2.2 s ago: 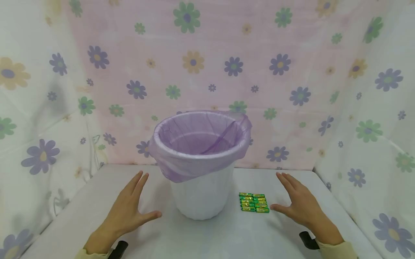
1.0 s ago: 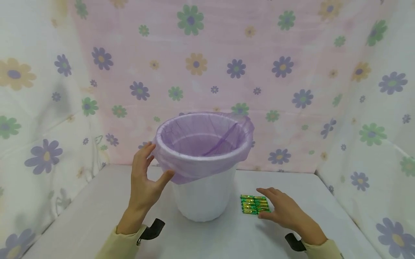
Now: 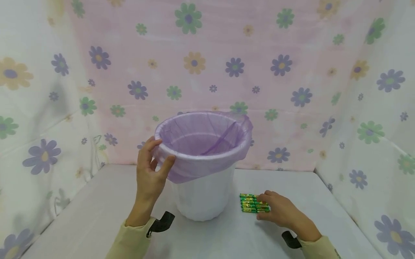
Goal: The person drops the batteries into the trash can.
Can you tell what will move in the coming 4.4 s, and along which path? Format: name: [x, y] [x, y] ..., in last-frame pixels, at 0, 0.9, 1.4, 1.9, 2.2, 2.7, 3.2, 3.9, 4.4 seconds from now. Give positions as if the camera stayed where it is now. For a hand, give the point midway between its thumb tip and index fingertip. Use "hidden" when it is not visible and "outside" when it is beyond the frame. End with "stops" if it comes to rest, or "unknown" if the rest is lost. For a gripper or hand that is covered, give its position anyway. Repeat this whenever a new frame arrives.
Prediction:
green and gold battery: [263, 211] [263, 212] [263, 215] [261, 216] [262, 216] [265, 206] [264, 173] [246, 130] [216, 124]
right hand: [252, 210] [253, 216] [255, 218] [255, 219] [255, 218] [258, 208] [257, 178] [238, 134] [209, 127]

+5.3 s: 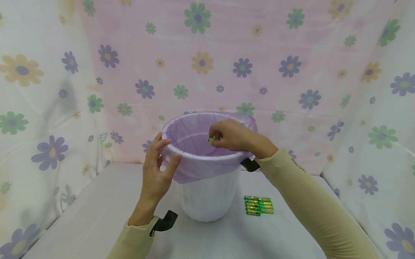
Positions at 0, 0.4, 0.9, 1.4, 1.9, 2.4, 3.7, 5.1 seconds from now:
right hand: [208, 142] [208, 141] [212, 137] [232, 133] [259, 144] [259, 167] [249, 206] [246, 218]

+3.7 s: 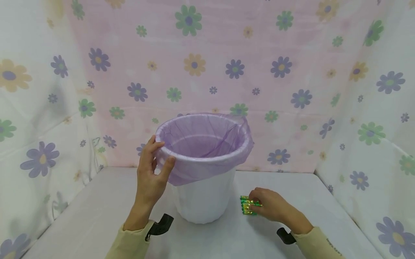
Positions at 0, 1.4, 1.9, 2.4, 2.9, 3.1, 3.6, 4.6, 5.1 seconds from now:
green and gold battery: [249, 213] [248, 215] [246, 218] [246, 218] [248, 209] [251, 206] [256, 193] [256, 153] [256, 135]
right hand: [245, 206] [242, 218] [240, 220] [241, 220] [244, 212] [246, 209] [249, 196] [251, 158] [251, 138]

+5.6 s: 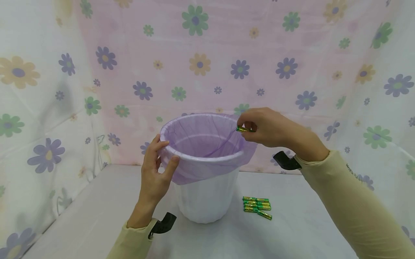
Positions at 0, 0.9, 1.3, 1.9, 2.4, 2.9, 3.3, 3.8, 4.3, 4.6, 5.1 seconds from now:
green and gold battery: [243, 130] [225, 135] [225, 139] [220, 139] [217, 140] [214, 140] hidden hidden hidden hidden hidden
right hand: [238, 133] [220, 137] [218, 141] [214, 141] [212, 141] [209, 142] [209, 141] [220, 134] [241, 138] [250, 148] [252, 169]

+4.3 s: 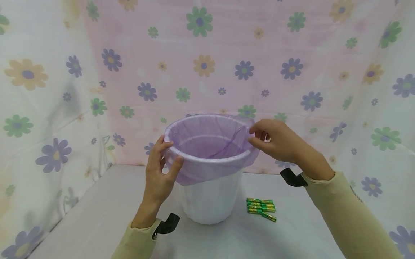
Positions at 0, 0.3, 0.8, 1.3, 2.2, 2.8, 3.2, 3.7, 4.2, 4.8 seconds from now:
green and gold battery: [269, 217] [269, 217] [269, 217] [269, 217] [267, 215] [265, 214] [266, 215] [266, 216] [266, 203] [274, 169]
right hand: [245, 139] [255, 150] [256, 171] [255, 191] [255, 211] [257, 216] [259, 217] [259, 219] [259, 207] [267, 172]

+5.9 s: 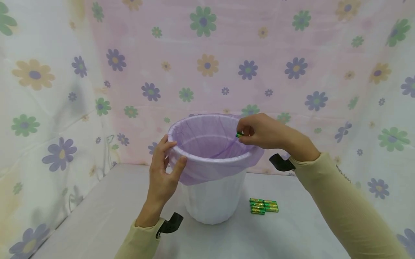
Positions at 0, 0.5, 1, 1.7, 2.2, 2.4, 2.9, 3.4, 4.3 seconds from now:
green and gold battery: [241, 135] [226, 141] [222, 144] hidden hidden hidden hidden hidden hidden
right hand: [235, 139] [222, 144] [218, 146] [220, 142] [236, 135] [247, 135] [262, 149] [259, 171] [251, 206]

